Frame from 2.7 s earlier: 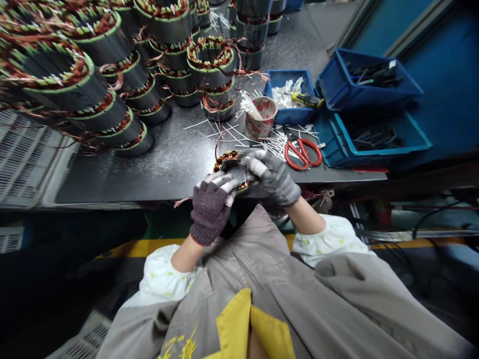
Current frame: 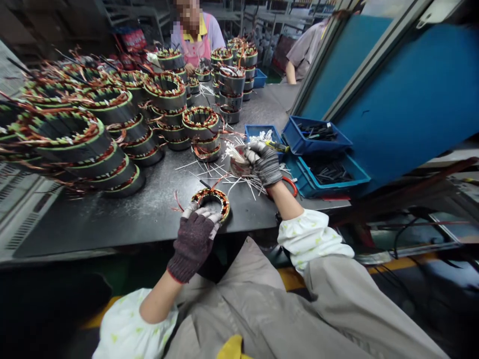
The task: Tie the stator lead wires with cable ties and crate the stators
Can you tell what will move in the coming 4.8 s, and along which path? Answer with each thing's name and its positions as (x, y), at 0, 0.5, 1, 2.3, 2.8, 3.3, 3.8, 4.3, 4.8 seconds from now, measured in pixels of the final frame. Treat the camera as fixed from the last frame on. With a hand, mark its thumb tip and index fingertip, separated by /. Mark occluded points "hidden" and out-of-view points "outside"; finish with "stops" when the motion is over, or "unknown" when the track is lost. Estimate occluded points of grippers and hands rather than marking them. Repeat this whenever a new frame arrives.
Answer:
white cable tie: hidden (257, 153) (258, 163) (224, 221) (228, 228) (225, 225) (237, 237) (219, 215) (221, 203)
left hand: (214, 222)/(221, 216) (215, 221)/(221, 214) (215, 222)/(222, 215) (218, 219)/(206, 199) (220, 217)/(221, 211) (221, 225)/(226, 216) (223, 223)/(223, 213) (218, 226)/(220, 217) (201, 222)/(206, 225)
right hand: (242, 149)/(242, 150) (254, 144)/(256, 147) (270, 152)/(268, 154) (232, 240)/(221, 239) (231, 222)/(231, 221) (223, 222)/(223, 222) (242, 208)/(241, 214) (222, 205)/(220, 207) (215, 217)/(212, 219)

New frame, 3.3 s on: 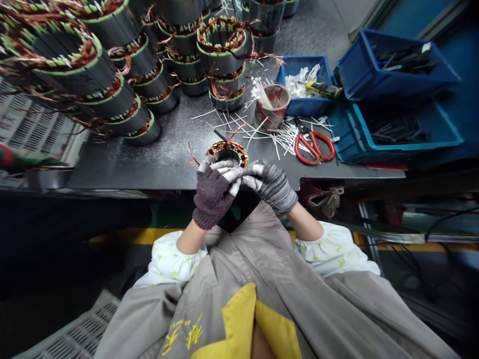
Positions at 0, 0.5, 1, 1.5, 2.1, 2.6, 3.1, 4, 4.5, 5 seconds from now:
white cable tie: (241, 177) (254, 192) (235, 166) (239, 151) (258, 126) stops
white cable tie: hidden hidden hidden hidden hidden (266, 137) (242, 181) (245, 184) (243, 184) (232, 162)
left hand: (236, 181)/(242, 172) (239, 179)/(239, 169) (233, 182)/(235, 174) (215, 176)/(220, 180) (228, 182)/(234, 176) (228, 174)/(232, 165) (226, 175)/(231, 166) (227, 175)/(232, 167) (227, 175)/(233, 166) (227, 168)/(225, 154)
right hand: (238, 178)/(238, 178) (263, 162)/(260, 170) (238, 159)/(236, 162) (230, 172)/(226, 174) (256, 98)/(259, 95) (281, 136)/(283, 131) (258, 205)/(255, 208) (259, 205)/(257, 208) (258, 206)/(258, 210) (243, 177)/(240, 178)

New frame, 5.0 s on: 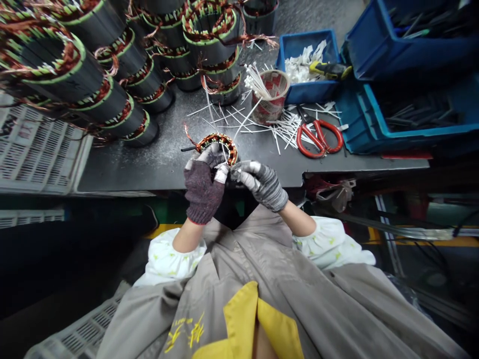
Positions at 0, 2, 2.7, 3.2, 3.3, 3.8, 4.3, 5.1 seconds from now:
copper-wound stator: (217, 154) (227, 161) (225, 156) (224, 156) (225, 156) (224, 155) (225, 155) (208, 154)
red-handled scissors: (317, 135) (317, 135) (300, 153) (290, 164) (280, 166) (274, 157) (263, 170) (283, 137)
white cable tie: (227, 160) (242, 167) (263, 147) (263, 147) (263, 147) (263, 147) (263, 147) hidden
left hand: (222, 166)/(220, 152) (233, 180)/(235, 175) (224, 171)/(224, 165) (227, 169)/(228, 170) (227, 169)/(227, 170) (226, 169)/(226, 169) (207, 160)/(214, 153) (222, 166)/(219, 153)
right hand: (237, 175)/(236, 176) (263, 133)/(255, 144) unknown

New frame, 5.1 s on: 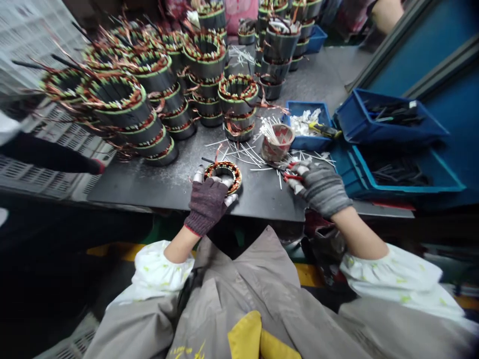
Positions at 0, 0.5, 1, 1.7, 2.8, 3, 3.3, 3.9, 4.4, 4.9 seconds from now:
copper-wound stator: (222, 179) (193, 153) stops
copper-wound stator: (239, 94) (223, 89) (218, 84) (243, 187) (237, 186) (236, 183) (237, 190) (239, 184) stops
white cable tie: hidden hidden hidden hidden hidden hidden hidden (277, 163) (253, 203) (257, 210)
left hand: (233, 192)/(232, 180) (236, 97)/(234, 82) (227, 66)/(220, 83) (249, 208)/(242, 200) (236, 222)/(246, 214) (235, 201)/(242, 193) (239, 207)/(246, 200) (243, 200)/(247, 191) stops
right hand: (288, 180)/(288, 171) (260, 198)/(255, 191) (259, 197)/(256, 189) (269, 185)/(261, 176) (234, 206)/(237, 201) (241, 202)/(241, 200) (271, 143)/(272, 138) (299, 161)/(298, 156) (268, 227)/(259, 230) (269, 227)/(261, 230)

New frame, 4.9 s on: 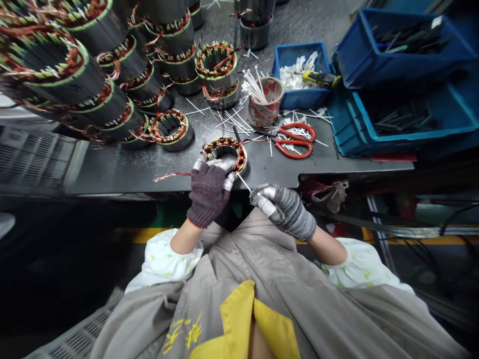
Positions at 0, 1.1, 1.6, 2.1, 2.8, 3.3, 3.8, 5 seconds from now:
white cable tie: (244, 182) (238, 170) (236, 175) (245, 168) (243, 149) (248, 138) stops
white cable tie: hidden hidden hidden hidden hidden hidden (262, 126) (234, 169)
left hand: (231, 174)/(233, 165) (236, 178)/(239, 168) (232, 176)/(235, 167) (235, 182)/(236, 176) (230, 183)/(235, 179) (226, 183)/(236, 176) (228, 178)/(235, 169) (229, 170)/(232, 164)
right hand: (257, 198)/(250, 202) (238, 172)/(241, 175) (238, 171)/(241, 179) (238, 164)/(238, 177) (237, 166)/(236, 170) (246, 112)/(248, 113) (278, 105)/(276, 107) unknown

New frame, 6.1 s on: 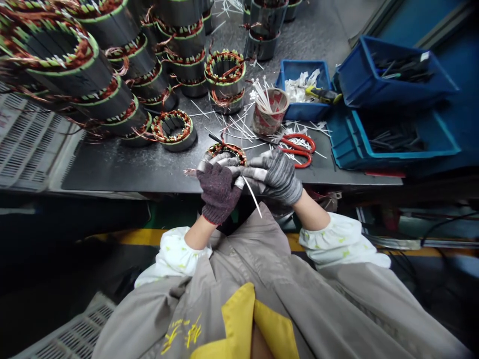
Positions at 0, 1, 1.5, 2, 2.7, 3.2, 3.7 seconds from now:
white cable tie: (253, 196) (256, 160) (254, 128) stops
white cable tie: hidden hidden hidden (277, 98) (258, 176) (244, 183) (244, 182)
left hand: (242, 177)/(237, 173) (215, 179)/(218, 181) (222, 184)/(227, 182) (229, 179)/(233, 173) stops
right hand: (242, 180)/(238, 171) (230, 173)/(226, 177) (259, 132)/(256, 131) (283, 78)/(283, 83) (272, 201)/(263, 196) (264, 212)/(252, 214) (260, 208)/(250, 212)

